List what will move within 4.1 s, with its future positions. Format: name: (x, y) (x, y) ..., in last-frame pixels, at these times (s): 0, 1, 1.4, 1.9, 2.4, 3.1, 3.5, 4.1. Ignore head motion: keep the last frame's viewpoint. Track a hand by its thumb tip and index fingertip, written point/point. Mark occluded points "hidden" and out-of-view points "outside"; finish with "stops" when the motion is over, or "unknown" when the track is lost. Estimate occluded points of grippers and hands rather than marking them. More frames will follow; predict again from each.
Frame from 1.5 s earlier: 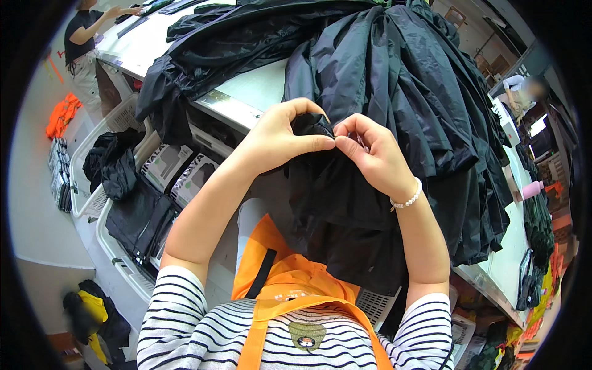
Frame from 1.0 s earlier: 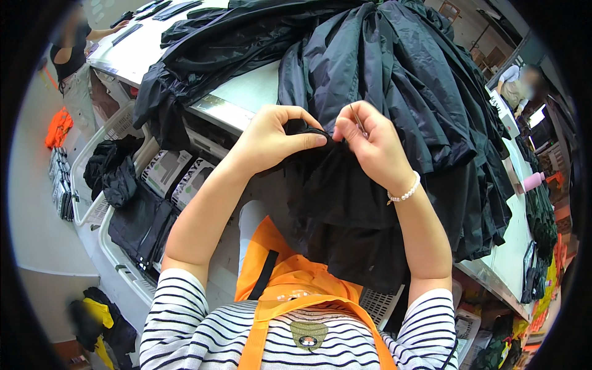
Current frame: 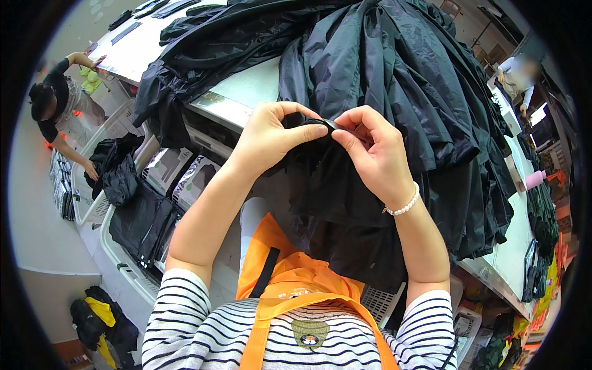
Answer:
small metal thread snips: (340, 129) (373, 165) (327, 124) (297, 100) (281, 116) (349, 72) (214, 76) (261, 3)
tied bundle of black garments: (375, 91) (373, 88) (360, 66) outside outside (325, 14) outside outside
left hand: (316, 133)/(315, 124) (276, 145)/(269, 144) (352, 196)/(350, 141) (229, 91)/(213, 63) (182, 81)/(191, 59) (219, 115)/(218, 97) (202, 85)/(211, 69) (201, 29)/(205, 24)
right hand: (335, 136)/(343, 125) (347, 161)/(355, 137) (306, 77)/(293, 64) (285, 97)/(291, 103) (298, 85)/(284, 101) (332, 69)/(313, 59) (215, 80)/(220, 49) (237, 12)/(237, 18)

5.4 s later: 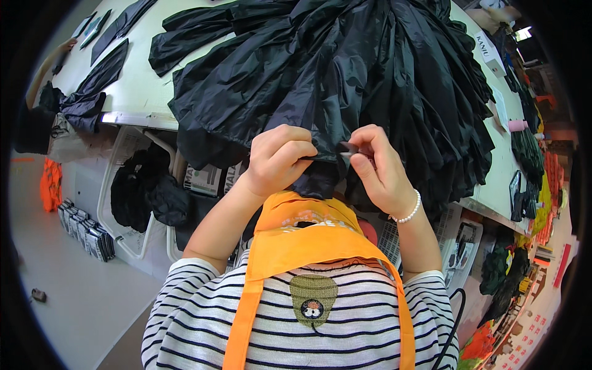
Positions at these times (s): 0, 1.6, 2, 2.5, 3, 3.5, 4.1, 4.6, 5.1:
small metal thread snips: (353, 156) (358, 135) (368, 141) (376, 144) (383, 148) (378, 143) (386, 114) (328, 81) (375, 93)
tied bundle of black garments: (356, 51) (372, 34) (368, 26) (369, 39) (369, 41) (363, 46) (366, 41) (367, 38) (372, 38)
left hand: (309, 151)/(311, 149) (373, 172)/(364, 143) (372, 186)/(374, 157) (409, 183)/(409, 162) (278, 175)/(274, 134) (227, 124)/(228, 92) (275, 83)/(274, 77) (284, 79)/(293, 72) (307, 91)/(295, 94)
right hand: (344, 164)/(353, 145) (364, 136)/(360, 128) (373, 142)/(367, 132) (406, 135)/(402, 134) (389, 147)/(385, 137) (382, 147)/(380, 140) (392, 117)/(389, 105) (337, 82)/(339, 73) (379, 100)/(374, 80)

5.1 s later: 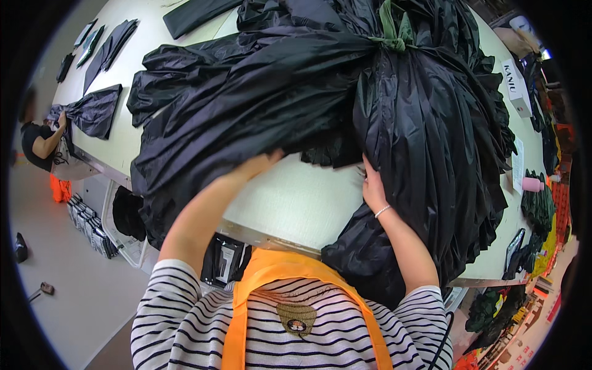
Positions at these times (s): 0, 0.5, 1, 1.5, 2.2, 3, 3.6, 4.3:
small metal thread snips: (363, 170) (365, 166) (369, 164) (346, 226) (379, 276) (347, 251) (347, 257) (381, 248)
tied bundle of black garments: (370, 97) (363, 97) (362, 107) (349, 150) (344, 171) (340, 164) (348, 171) (351, 172)
left hand: (284, 163)/(275, 158) (314, 182)/(319, 175) (298, 265)/(295, 260) (286, 253)/(294, 245) (262, 231)/(274, 223) (283, 207)/(277, 203) (330, 234)/(331, 235) (331, 236)/(333, 239)
right hand: (366, 178)/(363, 154) (367, 174)/(365, 155) (381, 160)/(378, 141) (328, 225)/(336, 209) (353, 270)/(356, 266) (329, 248)/(328, 245) (336, 251)/(343, 249) (358, 245)/(354, 244)

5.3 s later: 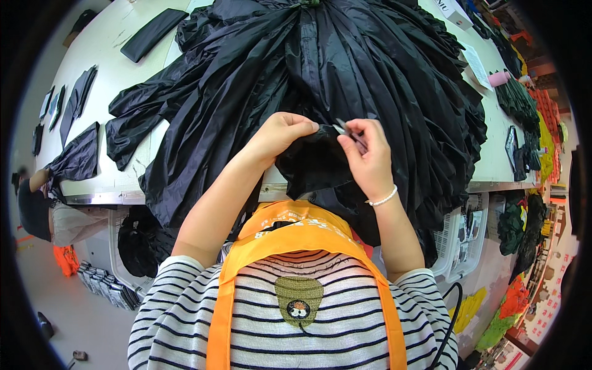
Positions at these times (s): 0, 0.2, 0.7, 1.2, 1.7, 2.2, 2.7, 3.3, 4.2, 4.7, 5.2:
small metal thread snips: (351, 135) (355, 144) (356, 158) (333, 150) (292, 126) (326, 148) (272, 146) (365, 139) (282, 88) (278, 128) (303, 110)
left hand: (316, 127)/(316, 132) (312, 149)/(306, 140) (292, 145)/(290, 150) (305, 149)/(300, 151) (349, 209)/(348, 202) (232, 134)/(244, 119) (218, 116)/(231, 104) (272, 123)/(272, 126) (266, 141)/(265, 131) (265, 135)/(272, 136) (270, 120)/(279, 130)
right hand: (339, 138)/(349, 128) (347, 146)/(350, 138) (343, 161)/(351, 146) (329, 153)/(333, 150) (284, 128)/(286, 128) (322, 149)/(328, 148) (277, 146)/(275, 144) (350, 140)/(354, 146) (274, 93)/(277, 91) (268, 131)/(269, 127) (287, 113)/(289, 118)

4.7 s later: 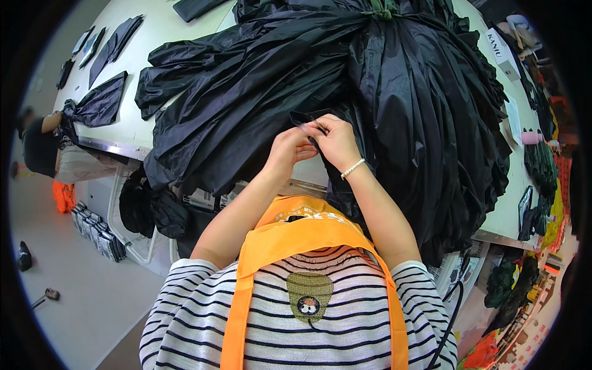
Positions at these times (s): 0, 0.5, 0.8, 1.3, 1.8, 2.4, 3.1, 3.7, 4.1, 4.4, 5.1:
small metal thread snips: (320, 129) (350, 118) (342, 129) (338, 134) (325, 136) (322, 143) (368, 128) (386, 136) (387, 117) stops
left hand: (306, 132)/(312, 134) (316, 118)/(322, 131) (318, 126)/(318, 130) (322, 130)/(322, 136) (362, 192)/(368, 184) (260, 109)/(262, 97) (338, 123)/(333, 122) (308, 119)/(307, 124) (301, 117)/(304, 122) (298, 115)/(303, 120) (330, 171)/(330, 172)
right hand: (310, 128)/(312, 125) (334, 117)/(334, 121) (340, 131)/(344, 131) (332, 133)/(338, 134) (324, 140)/(325, 135) (325, 147)/(317, 139) (352, 126)/(352, 127) (371, 131)/(370, 133) (372, 113)/(368, 117) stops

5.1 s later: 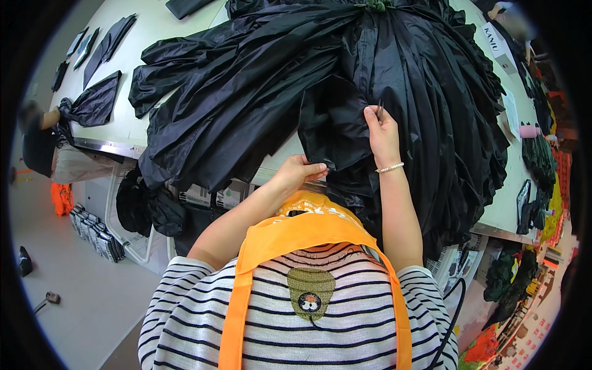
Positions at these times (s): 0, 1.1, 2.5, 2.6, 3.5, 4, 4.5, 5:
small metal thread snips: (380, 112) (339, 160) (324, 153) (324, 149) (325, 130) (328, 123) (328, 125) (321, 122)
left hand: (323, 165)/(324, 165) (268, 149)/(267, 117) (290, 157)/(294, 142) (293, 150)/(295, 140) (308, 127)/(311, 126) (310, 126)/(310, 125) stops
right hand: (366, 107)/(362, 111) (341, 158)/(339, 157) (313, 150)/(316, 153) (315, 145)/(317, 150) (318, 130)/(322, 127) (324, 122)/(328, 121) (321, 125)/(325, 122) (319, 124)/(325, 121)

